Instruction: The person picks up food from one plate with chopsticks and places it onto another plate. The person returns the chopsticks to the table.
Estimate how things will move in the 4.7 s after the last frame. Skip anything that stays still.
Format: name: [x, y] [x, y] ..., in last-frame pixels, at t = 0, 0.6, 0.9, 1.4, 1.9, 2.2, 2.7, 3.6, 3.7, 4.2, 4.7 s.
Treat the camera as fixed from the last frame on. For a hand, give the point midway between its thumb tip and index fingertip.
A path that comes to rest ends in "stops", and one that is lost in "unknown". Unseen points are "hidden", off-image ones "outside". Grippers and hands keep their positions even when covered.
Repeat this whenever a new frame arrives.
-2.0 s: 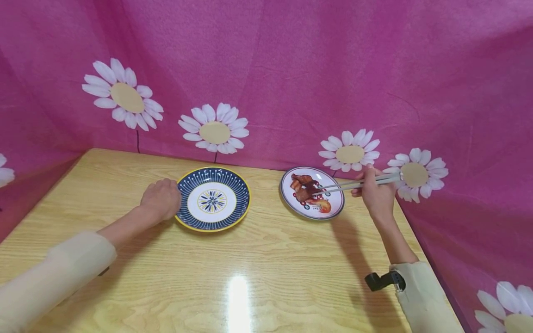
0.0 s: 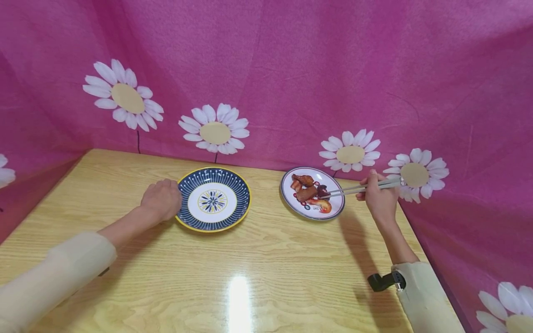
pair of pale chopsticks: [362, 189] [365, 187] [369, 185] [377, 191] [387, 202] [386, 207] [375, 213] [370, 231] stops
right hand: [366, 177] [367, 175] [370, 175] [377, 182] [385, 192] [384, 197] [371, 210] [370, 232] [368, 230] [367, 232] [367, 235]

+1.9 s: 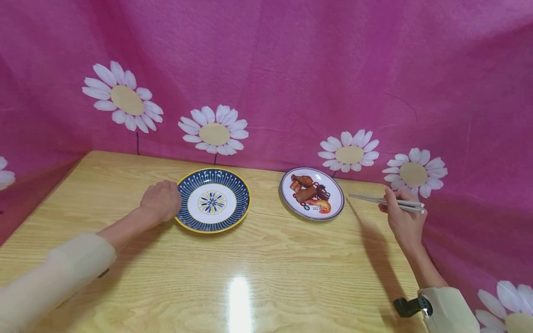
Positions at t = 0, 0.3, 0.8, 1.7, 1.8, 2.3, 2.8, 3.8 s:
pair of pale chopsticks: [386, 202] [385, 207] [375, 213] [369, 231] stops
right hand: [384, 191] [383, 197] [370, 210] [369, 232] stops

